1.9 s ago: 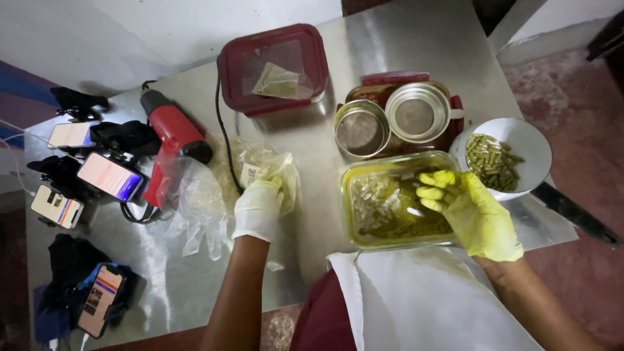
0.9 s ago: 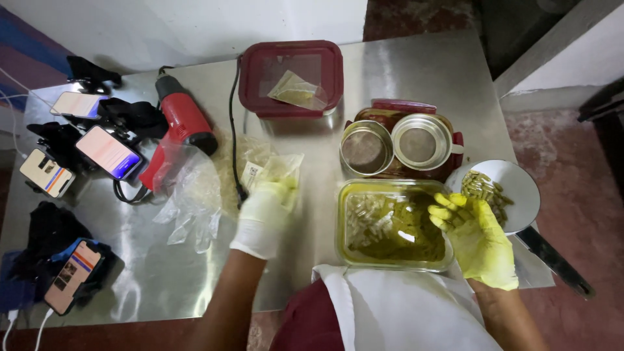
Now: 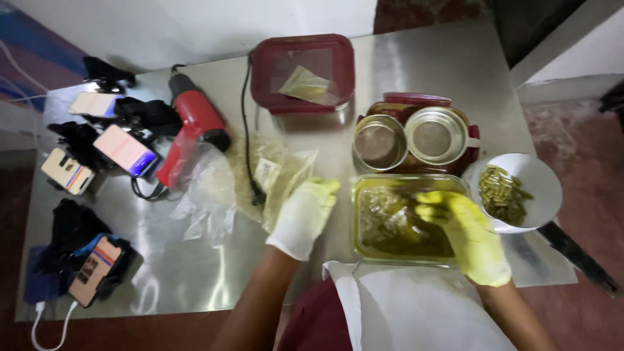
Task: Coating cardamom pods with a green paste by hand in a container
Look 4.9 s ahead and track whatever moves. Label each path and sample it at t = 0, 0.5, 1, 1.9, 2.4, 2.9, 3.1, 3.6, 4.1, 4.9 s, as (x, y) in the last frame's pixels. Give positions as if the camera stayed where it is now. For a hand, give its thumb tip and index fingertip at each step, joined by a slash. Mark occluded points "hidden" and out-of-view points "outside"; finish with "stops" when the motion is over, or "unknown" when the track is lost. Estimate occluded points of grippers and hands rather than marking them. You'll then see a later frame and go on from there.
clear plastic bag of empty capsules: (283, 177) (278, 169) (271, 170) (279, 166) (275, 166) (272, 166) (272, 167) (282, 190) stops
left hand: (338, 197)/(341, 185) (299, 192)/(302, 191) (280, 202)/(276, 174) (268, 193)/(270, 168) unknown
right hand: (453, 204)/(429, 197) (315, 210)/(309, 204) (281, 203)/(275, 197) (233, 173)/(243, 178) unknown

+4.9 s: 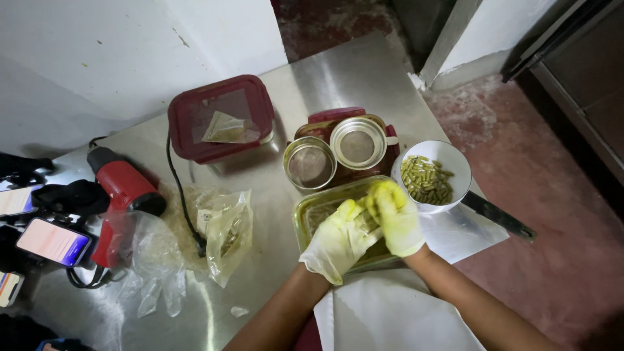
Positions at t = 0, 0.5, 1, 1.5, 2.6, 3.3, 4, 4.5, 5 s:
handful of clear empty capsules: (367, 222) (354, 230) (353, 233) (353, 228) (350, 226) (349, 223) (338, 217) (379, 236) (379, 240)
left hand: (353, 197)/(372, 197) (361, 236)/(372, 206) (354, 221)/(369, 205) (331, 202)/(367, 203) (317, 197)/(361, 202) (314, 196)/(359, 202) (314, 197)/(344, 199) (365, 232)/(362, 207) (369, 230)/(370, 209)
right hand: (377, 189)/(373, 190) (414, 190)/(414, 205) (414, 193)/(414, 207) (410, 190)/(411, 206) (405, 194)/(404, 207) (400, 193)/(400, 207) (385, 203)/(381, 216) (374, 214)/(369, 222) (371, 216)/(364, 224)

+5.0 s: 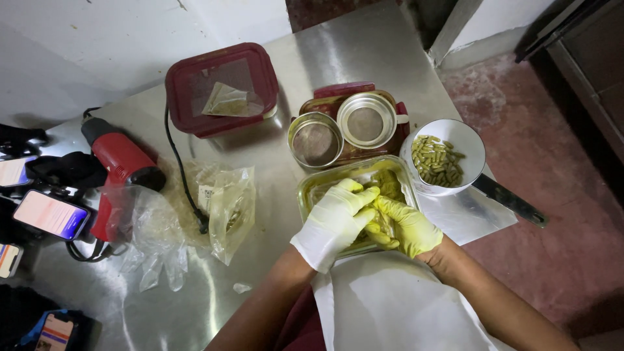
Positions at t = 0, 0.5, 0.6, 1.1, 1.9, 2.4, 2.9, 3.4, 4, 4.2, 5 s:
handful of clear empty capsules: (384, 225) (384, 230) (384, 230) (390, 227) (386, 230) (387, 213) (382, 210) hidden hidden hidden hidden
left hand: (375, 214)/(377, 193) (371, 217)/(371, 204) (369, 217)/(368, 209) (344, 204)/(344, 198) (365, 205)/(369, 198) (338, 205)/(343, 193) (354, 217)/(361, 206) (339, 202)/(342, 192) (366, 204)/(370, 199) (356, 202)/(358, 198) (379, 211)/(374, 202)
right hand: (377, 200)/(369, 208) (365, 207)/(364, 214) (364, 207)/(364, 214) (373, 200)/(365, 211) (368, 199)/(368, 222) (407, 172)/(361, 195) (409, 175)/(360, 196) (394, 180)/(369, 172) (432, 170)/(416, 171) (411, 191)/(401, 190) (378, 210)/(376, 200)

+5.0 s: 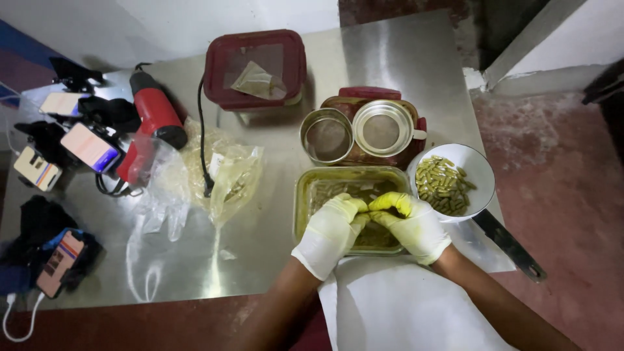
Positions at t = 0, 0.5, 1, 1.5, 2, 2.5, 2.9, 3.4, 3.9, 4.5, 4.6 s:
left hand: (370, 217)/(367, 206) (372, 217)/(373, 209) (362, 217)/(367, 210) (361, 219)/(363, 212) (379, 248)/(377, 247) (368, 205)/(371, 196) (358, 209)/(361, 204) (390, 234)/(382, 227) (399, 292)/(406, 274) (348, 195)/(345, 198) (352, 194)/(350, 199)
right hand: (367, 214)/(367, 204) (376, 218)/(376, 211) (372, 219)/(372, 215) (356, 220)/(360, 206) (393, 170)/(395, 161) (398, 154)/(398, 151) (409, 166)/(413, 161) (392, 164)/(396, 158) (381, 178)/(374, 171) (372, 203)/(371, 196) (369, 202)/(366, 195)

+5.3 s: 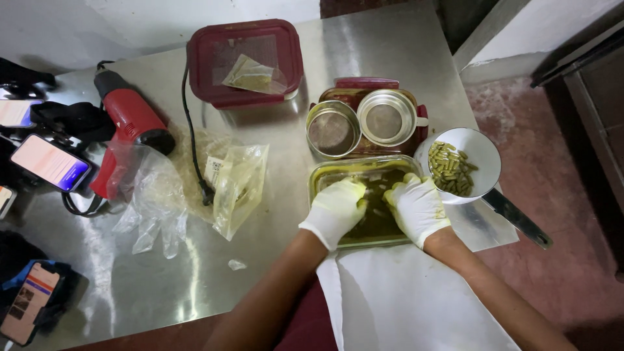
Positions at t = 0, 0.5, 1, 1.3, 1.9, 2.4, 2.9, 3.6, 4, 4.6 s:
left hand: (363, 199)/(359, 194) (359, 202)/(354, 205) (358, 201)/(354, 207) (358, 203)/(353, 207) (357, 202)/(354, 206) (359, 205)/(354, 205) (357, 207)/(353, 208) (360, 210)/(352, 208) (360, 210)/(352, 208) (363, 207)/(357, 205)
right hand: (396, 201)/(400, 205) (388, 192)/(391, 198) (382, 211)/(388, 213) (378, 221)/(384, 219) (379, 206)/(386, 209) (379, 206)/(381, 204) (383, 209)/(383, 208) (380, 212)/(381, 213) (380, 212)/(382, 213) (385, 200)/(390, 208)

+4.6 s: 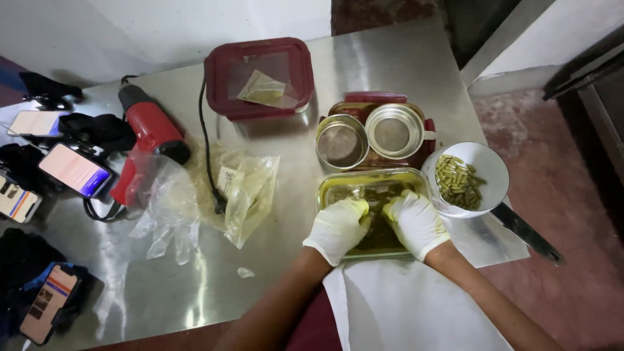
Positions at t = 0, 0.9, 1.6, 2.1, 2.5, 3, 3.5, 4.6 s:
right hand: (392, 211)/(396, 218) (382, 230)/(388, 231) (395, 208)/(397, 215) (395, 197)/(394, 206) (390, 199)/(388, 207) (391, 200)/(388, 209) (389, 202)/(388, 211) (387, 218)/(387, 210)

